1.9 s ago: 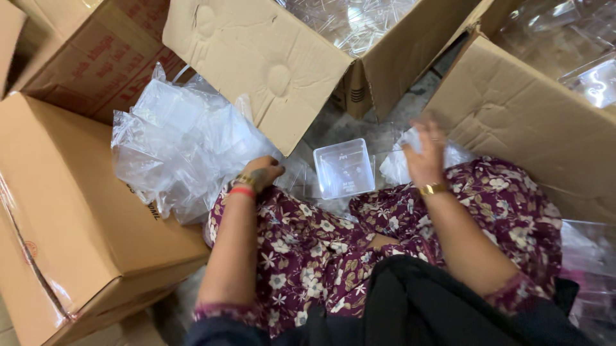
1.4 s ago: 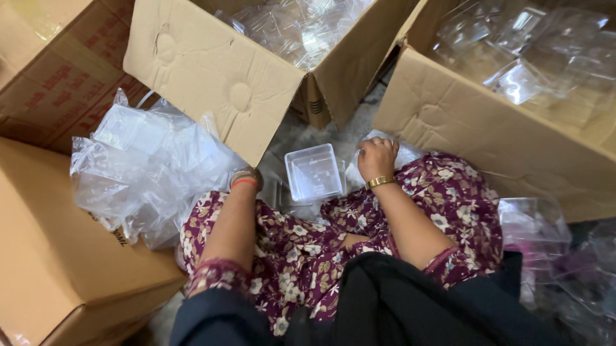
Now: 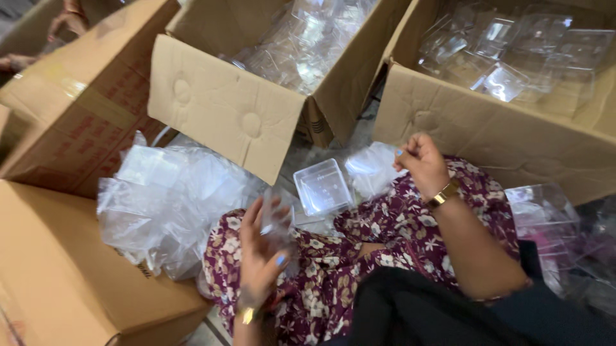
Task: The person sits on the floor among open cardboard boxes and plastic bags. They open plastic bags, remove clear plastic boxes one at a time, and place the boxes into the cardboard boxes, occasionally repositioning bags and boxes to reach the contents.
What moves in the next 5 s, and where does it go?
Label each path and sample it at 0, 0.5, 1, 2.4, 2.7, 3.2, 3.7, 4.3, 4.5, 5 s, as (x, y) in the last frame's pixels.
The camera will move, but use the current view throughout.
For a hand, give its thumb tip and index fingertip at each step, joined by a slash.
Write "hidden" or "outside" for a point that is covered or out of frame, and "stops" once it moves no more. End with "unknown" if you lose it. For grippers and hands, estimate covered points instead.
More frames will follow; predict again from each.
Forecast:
clear plastic box: (275, 223) (246, 182) (269, 172) (293, 183) (279, 183) (282, 183) (279, 198) (327, 181) (313, 183) (322, 188)
left hand: (283, 254)/(255, 198) (257, 187)/(254, 160) (278, 177)/(279, 164) (344, 219)/(312, 173) (334, 219)/(304, 169) (317, 199)/(308, 168) (314, 209)/(311, 176) (276, 180)/(273, 167) (295, 178)/(303, 171) (287, 180)/(308, 179)
right hand: (400, 152)/(409, 149) (375, 198)/(375, 177) (376, 191)/(385, 169) (374, 211)/(366, 169) (361, 210)/(355, 171) (342, 219)/(356, 170) (350, 225)/(358, 168) (389, 165)/(381, 146) (369, 158)/(358, 156) (373, 152)/(357, 163)

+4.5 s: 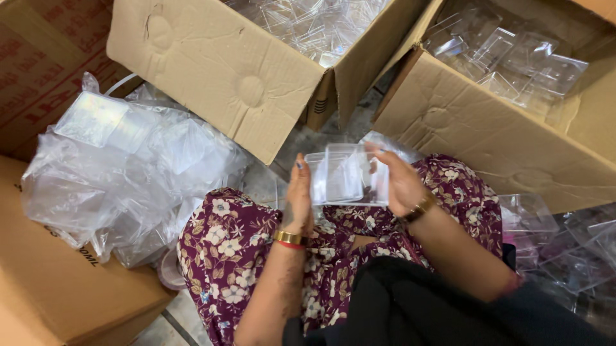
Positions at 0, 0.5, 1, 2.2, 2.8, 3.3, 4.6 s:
clear plastic box: (329, 179) (329, 179) (347, 186) (328, 162) stops
clear plastic box: (350, 175) (338, 177) (337, 175) (332, 149) stops
thin clear plastic bag: hidden hidden hidden (306, 207) (283, 194) (377, 242) (382, 243)
left hand: (297, 162)/(298, 154) (280, 162)/(297, 162) (287, 154)/(312, 155) (260, 160)/(270, 157) (256, 233)/(267, 222) (346, 234)/(346, 216) (409, 308)/(420, 306)
right hand: (379, 150)/(363, 146) (373, 143)/(351, 152) (353, 157)/(326, 160) (304, 227)/(302, 223) (310, 202)/(306, 199) (399, 212)/(388, 204) (391, 217)/(384, 209)

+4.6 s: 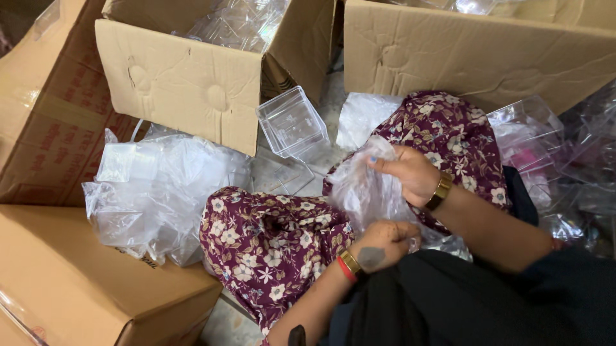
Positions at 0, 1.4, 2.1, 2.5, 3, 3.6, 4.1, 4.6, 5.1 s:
clear plastic box: (292, 122) (292, 122) (292, 122) (321, 119) (362, 124) (288, 114) (158, 165) hidden hidden
thin clear plastic bag: (371, 192) (347, 188) (300, 138) (336, 110) (356, 118) (290, 111) (161, 169) hidden hidden
thin clear plastic bag: hidden hidden hidden hidden hidden (402, 81) (380, 116) (350, 152) (306, 150)
left hand: (411, 245)/(421, 240) (274, 156)/(285, 168) (263, 123)/(260, 108) (292, 122)/(286, 104) (310, 96)/(314, 96) (234, 129)/(238, 108) (172, 163)/(176, 187) (341, 136)/(334, 127) (267, 135)/(269, 132)
right hand: (373, 165)/(366, 160) (378, 160)/(381, 168) (329, 103)/(313, 88) (336, 91)/(332, 90) (353, 80)/(352, 79) (426, 25)/(427, 29) (398, 52)/(393, 47) (361, 110)/(343, 102) (359, 109)/(363, 125)

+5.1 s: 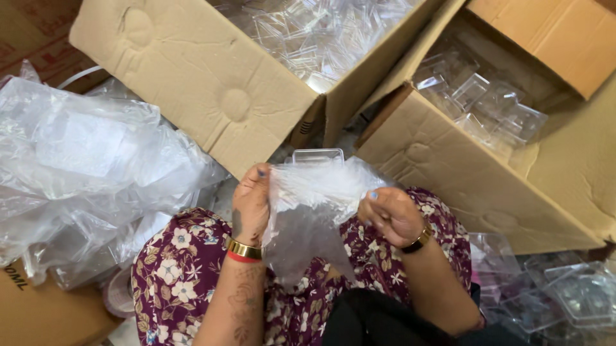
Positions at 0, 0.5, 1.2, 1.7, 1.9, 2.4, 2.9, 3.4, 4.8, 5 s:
clear plastic box: (318, 165) (318, 165) (318, 165) (324, 175) (327, 171) (351, 209) (379, 248) (342, 207) hidden hidden
thin clear plastic bag: (313, 211) (339, 230) (318, 205) (318, 214) (336, 180) (344, 224) (372, 241) (343, 219) (61, 156) (61, 156)
left hand: (273, 174)/(278, 173) (308, 182)/(312, 186) (288, 155)/(285, 150) (293, 160)/(294, 147) (296, 156)/(295, 146) (333, 163)/(334, 160) (338, 186)/(359, 196) (294, 168)/(315, 172) (287, 170)/(269, 164) (299, 176)/(282, 161)
right hand: (383, 195)/(383, 214) (356, 204)/(351, 206) (349, 153)/(350, 147) (349, 164)/(343, 155) (342, 162)/(338, 156) (369, 167)/(369, 160) (416, 163)/(408, 163) (375, 235)/(362, 191) (337, 189)/(341, 170) (321, 195)/(329, 166)

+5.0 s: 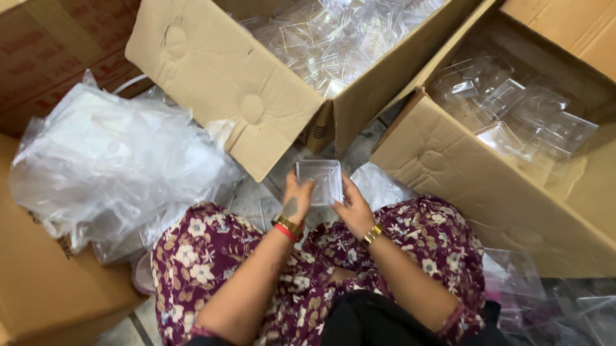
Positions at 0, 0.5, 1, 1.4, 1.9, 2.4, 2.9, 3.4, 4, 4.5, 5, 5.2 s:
clear plastic box: (319, 183) (334, 199) (346, 199) (345, 197) (345, 198) (348, 199) (346, 200) (342, 199) (334, 214) (348, 203) stops
left hand: (311, 180)/(297, 165) (336, 235)/(335, 171) (333, 223)/(334, 170) (330, 219)/(332, 171) (334, 227)/(337, 176) (336, 233)/(341, 179) (335, 240)/(345, 184) (329, 206)/(326, 180) (324, 210)/(320, 188) (329, 210)/(323, 176) (332, 211)/(324, 177) (333, 217)/(326, 180)
right hand: (332, 199)/(342, 171) (353, 216)/(360, 171) (351, 226)/(364, 176) (361, 227)/(355, 188) (354, 230)/(349, 189) (353, 234)/(350, 192) (349, 235)/(352, 192) (340, 229)/(361, 186) (355, 222)/(348, 186) (361, 216)/(365, 180) (350, 221)/(355, 183) (353, 222)/(355, 184)

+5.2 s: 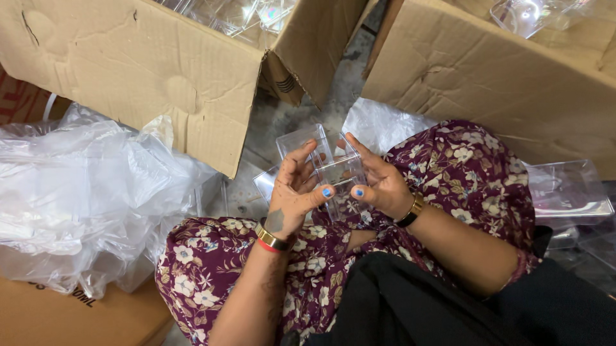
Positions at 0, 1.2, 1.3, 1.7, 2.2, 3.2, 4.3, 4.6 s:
clear plastic box: (341, 181) (344, 153) (341, 148) (300, 151) stops
thin clear plastic bag: hidden hidden hidden (370, 150) (370, 150) (359, 154) (439, 307) outside
left hand: (331, 192)/(313, 146) (322, 168)/(305, 136) (315, 160)/(302, 134) (282, 137)/(271, 122) (275, 139)/(262, 125) (261, 143)/(256, 130) (359, 194)/(371, 186) (395, 273)/(411, 262)
right hand: (356, 191)/(349, 137) (371, 161)/(377, 128) (372, 154)/(372, 130) (384, 127)/(386, 116) (341, 147)/(343, 130) (372, 115)/(370, 111) (607, 181)/(613, 135) (456, 246)/(445, 197)

